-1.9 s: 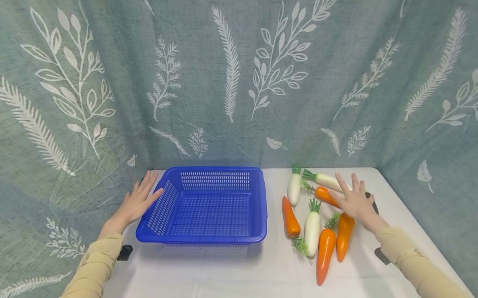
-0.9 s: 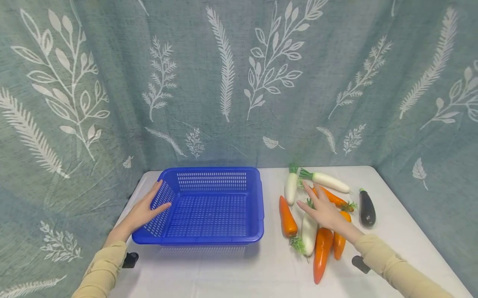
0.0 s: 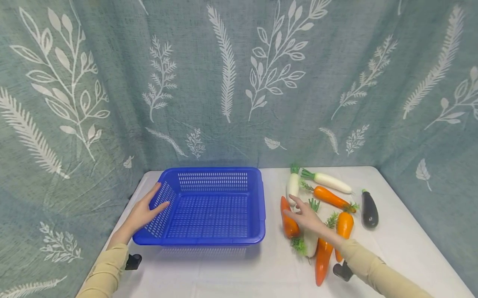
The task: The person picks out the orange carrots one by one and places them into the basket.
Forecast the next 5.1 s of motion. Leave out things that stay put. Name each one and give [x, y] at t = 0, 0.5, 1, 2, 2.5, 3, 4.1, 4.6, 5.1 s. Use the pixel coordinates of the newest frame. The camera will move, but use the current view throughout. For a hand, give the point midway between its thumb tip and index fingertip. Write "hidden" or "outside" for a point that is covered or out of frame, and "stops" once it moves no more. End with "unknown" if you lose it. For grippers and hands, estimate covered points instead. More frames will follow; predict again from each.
reddish-orange carrot: [288, 219] [285, 219] [284, 219] [284, 218] [285, 218] [286, 211] [286, 188] [275, 187] [261, 189]
right hand: [277, 201] [269, 213] [268, 216] [269, 216] [269, 214] [272, 207] [273, 182] [264, 181] [250, 183]

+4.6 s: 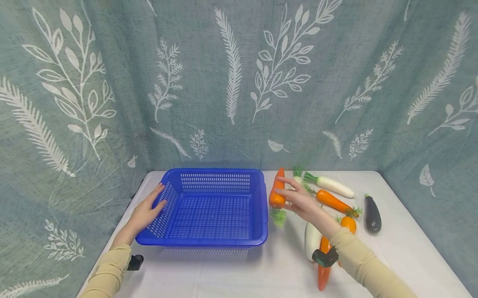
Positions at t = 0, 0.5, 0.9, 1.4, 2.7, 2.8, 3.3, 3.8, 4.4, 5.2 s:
reddish-orange carrot: [278, 190] [264, 192] [252, 194] [238, 200] [218, 207] [218, 207] [218, 212] [217, 215] [209, 215] [199, 214]
right hand: [267, 184] [253, 186] [241, 187] [227, 193] [208, 199] [207, 200] [205, 206] [205, 210] [199, 216] [191, 223]

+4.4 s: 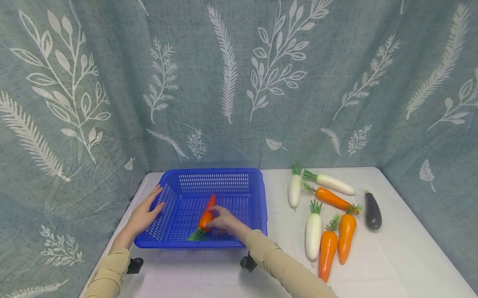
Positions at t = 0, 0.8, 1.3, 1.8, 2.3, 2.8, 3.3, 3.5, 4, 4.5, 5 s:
reddish-orange carrot: [208, 216] [198, 215] stops
right hand: [198, 217] [190, 224] [190, 223] [191, 220] [193, 215] [194, 210] [201, 209] [207, 208] [223, 207] [237, 201] [264, 193]

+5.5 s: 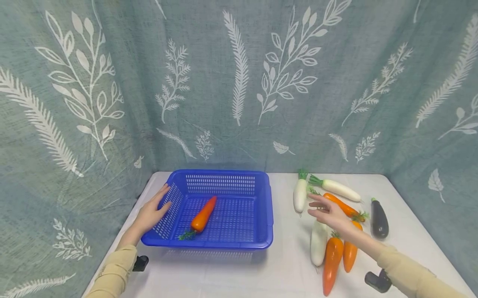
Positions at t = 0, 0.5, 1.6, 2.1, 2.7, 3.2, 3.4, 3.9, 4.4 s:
right hand: [296, 200] [322, 207] [338, 217] [334, 220] [333, 220] [333, 220] [334, 219] [336, 219] [340, 214]

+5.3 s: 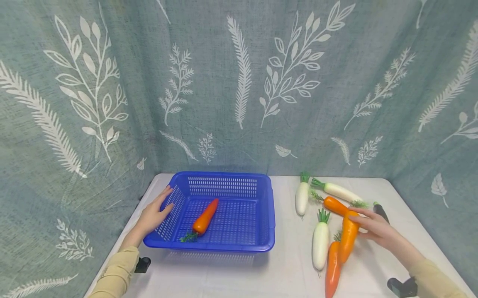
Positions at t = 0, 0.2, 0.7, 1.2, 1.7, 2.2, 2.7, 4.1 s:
light orange carrot: [348, 236] [345, 234] [338, 232] [330, 230] [319, 227] [307, 220] [297, 217] [259, 212]
right hand: [335, 210] [333, 210] [326, 208] [319, 206] [310, 202] [301, 197] [292, 193] [258, 190]

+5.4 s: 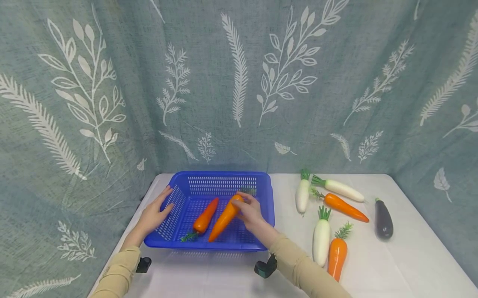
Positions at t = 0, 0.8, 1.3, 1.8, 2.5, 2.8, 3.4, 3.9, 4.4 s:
reddish-orange carrot: [206, 217] [206, 217] [206, 217] [204, 216] [195, 211] stops
light orange carrot: [226, 216] [218, 220] [218, 221] [212, 221] [202, 220] stops
right hand: [226, 196] [215, 201] [213, 203] [211, 207] [202, 212] [200, 214] [201, 212] [200, 211] [200, 208]

